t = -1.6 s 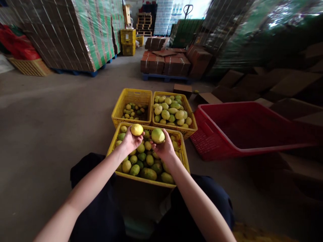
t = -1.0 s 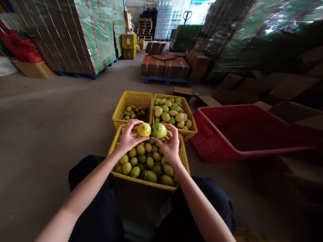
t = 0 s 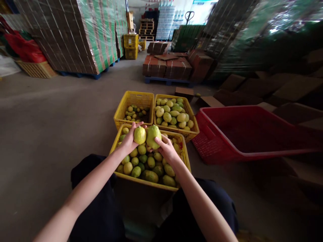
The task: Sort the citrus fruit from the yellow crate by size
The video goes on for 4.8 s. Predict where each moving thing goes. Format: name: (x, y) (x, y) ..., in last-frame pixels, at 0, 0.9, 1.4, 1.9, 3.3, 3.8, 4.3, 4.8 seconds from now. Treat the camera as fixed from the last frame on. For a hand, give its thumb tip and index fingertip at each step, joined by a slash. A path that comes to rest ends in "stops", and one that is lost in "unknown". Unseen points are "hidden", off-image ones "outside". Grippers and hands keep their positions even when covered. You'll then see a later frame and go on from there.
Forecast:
small yellow lemon: (140, 135) (136, 135) (140, 141) (140, 141) (144, 142) (144, 144) hidden hidden
large green lemon: (153, 137) (150, 144) (152, 145) (153, 143) (166, 141) (174, 139) (176, 145) (185, 150)
left hand: (137, 122)/(143, 122) (132, 129)/(136, 126) (133, 123)/(142, 134) (137, 132)/(140, 134) (143, 133)/(149, 132) (144, 135)/(147, 138) (139, 156)/(136, 154) (138, 145)/(138, 141)
right hand: (154, 138)/(150, 132) (145, 145)/(145, 140) (143, 151)/(148, 138) (155, 133)/(150, 135) (171, 132)/(165, 128) (181, 133)/(176, 130) (182, 138)/(179, 136) (186, 141)/(183, 140)

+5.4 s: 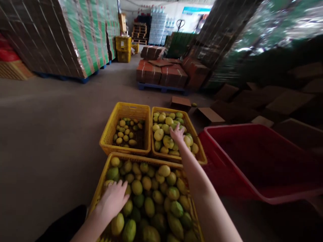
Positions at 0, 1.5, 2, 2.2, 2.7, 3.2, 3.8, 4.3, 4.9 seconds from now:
large yellow-green lemon: hidden (200, 206) (256, 232) (259, 236) (241, 221) (169, 230) (182, 231) (170, 230) (173, 214)
medium yellow lemon: hidden hidden hidden hidden (156, 201) (107, 193) (145, 213) (143, 219) (131, 201)
left hand: (126, 193)/(127, 182) (132, 216)/(130, 209) (142, 202)/(148, 193) (161, 188)/(162, 177) (160, 195)/(158, 197) (104, 178)/(121, 181) (141, 189)/(152, 193) (141, 190)/(154, 200) (130, 181)/(138, 186)
right hand: (171, 128)/(178, 125) (207, 192)/(197, 187) (266, 218)/(255, 210) (271, 221)/(254, 212) (254, 207)/(238, 199) (169, 207)/(167, 209) (184, 211)/(174, 208) (172, 210)/(166, 204) (174, 195)/(169, 196)

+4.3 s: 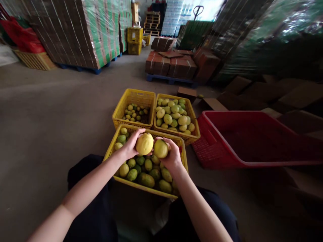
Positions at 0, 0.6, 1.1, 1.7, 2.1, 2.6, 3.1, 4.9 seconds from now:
large yellow-green lemon: (161, 149) (165, 149) (167, 148) (166, 149) (165, 149) (162, 146) (162, 144) (134, 163)
medium yellow lemon: (145, 144) (138, 139) (139, 141) (139, 141) (140, 140) (141, 138) (141, 138) hidden
left hand: (145, 129)/(153, 135) (137, 128)/(142, 131) (138, 129)/(142, 132) (139, 129)/(142, 132) (140, 128)/(144, 132) (139, 129)/(145, 132) (138, 131)/(145, 133) unknown
right hand: (163, 138)/(160, 138) (167, 139)/(163, 138) (170, 138)/(166, 138) (168, 139)/(165, 138) (166, 139)/(163, 139) (164, 137)/(162, 138) (164, 138)/(161, 139) (131, 169)/(131, 155)

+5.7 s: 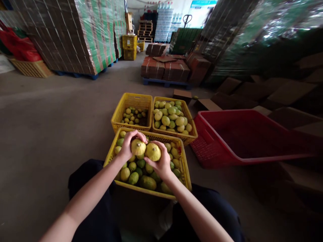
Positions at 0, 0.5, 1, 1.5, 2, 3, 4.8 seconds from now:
large yellow-green lemon: (153, 152) (151, 155) (155, 145) (154, 145) (154, 146) (155, 144) (156, 149)
medium yellow lemon: (138, 147) (137, 147) (142, 139) (142, 140) (142, 141) (142, 144) (144, 144)
left hand: (138, 131)/(143, 143) (135, 129)/(137, 134) (138, 133)/(143, 131) (137, 134)/(141, 131) (137, 134)/(140, 133) (139, 132)/(148, 139) (139, 139)/(144, 142)
right hand: (143, 158)/(153, 143) (142, 160)/(150, 144) (156, 138)/(155, 138) (156, 137)/(151, 142) (155, 137)/(151, 143) (148, 150)/(155, 134) (158, 140)/(157, 144)

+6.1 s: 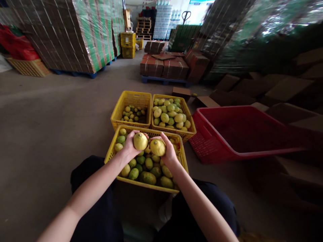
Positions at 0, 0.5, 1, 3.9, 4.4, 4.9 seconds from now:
large yellow-green lemon: (157, 147) (161, 141) (159, 141) (154, 157) (193, 109) (179, 118)
left hand: (140, 131)/(143, 131) (136, 129)/(143, 132) (136, 130)/(141, 130) (129, 158)/(128, 155) (138, 150)/(139, 150) (139, 149)/(138, 148)
right hand: (160, 132)/(154, 140) (164, 129)/(159, 135) (161, 130)/(158, 135) (151, 147)/(154, 149) (192, 105)/(195, 104) (184, 110)/(184, 113)

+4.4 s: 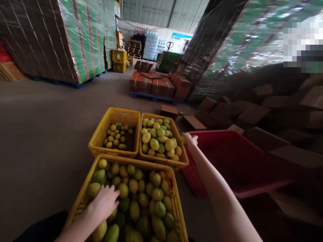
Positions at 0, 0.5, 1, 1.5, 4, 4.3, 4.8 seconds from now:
large yellow-green lemon: (184, 139) (168, 145) stops
oblong yellow-green lemon: hidden hidden hidden (120, 189) hidden outside outside
left hand: (116, 200)/(119, 196) (118, 196)/(118, 190) (113, 203)/(113, 195) (78, 190)/(80, 182) (96, 199)/(95, 187) (99, 215)/(102, 212) (103, 211)/(103, 211)
right hand: (182, 133)/(184, 131) (173, 135)/(173, 138) (147, 187)/(146, 188) (121, 177)/(119, 174) unknown

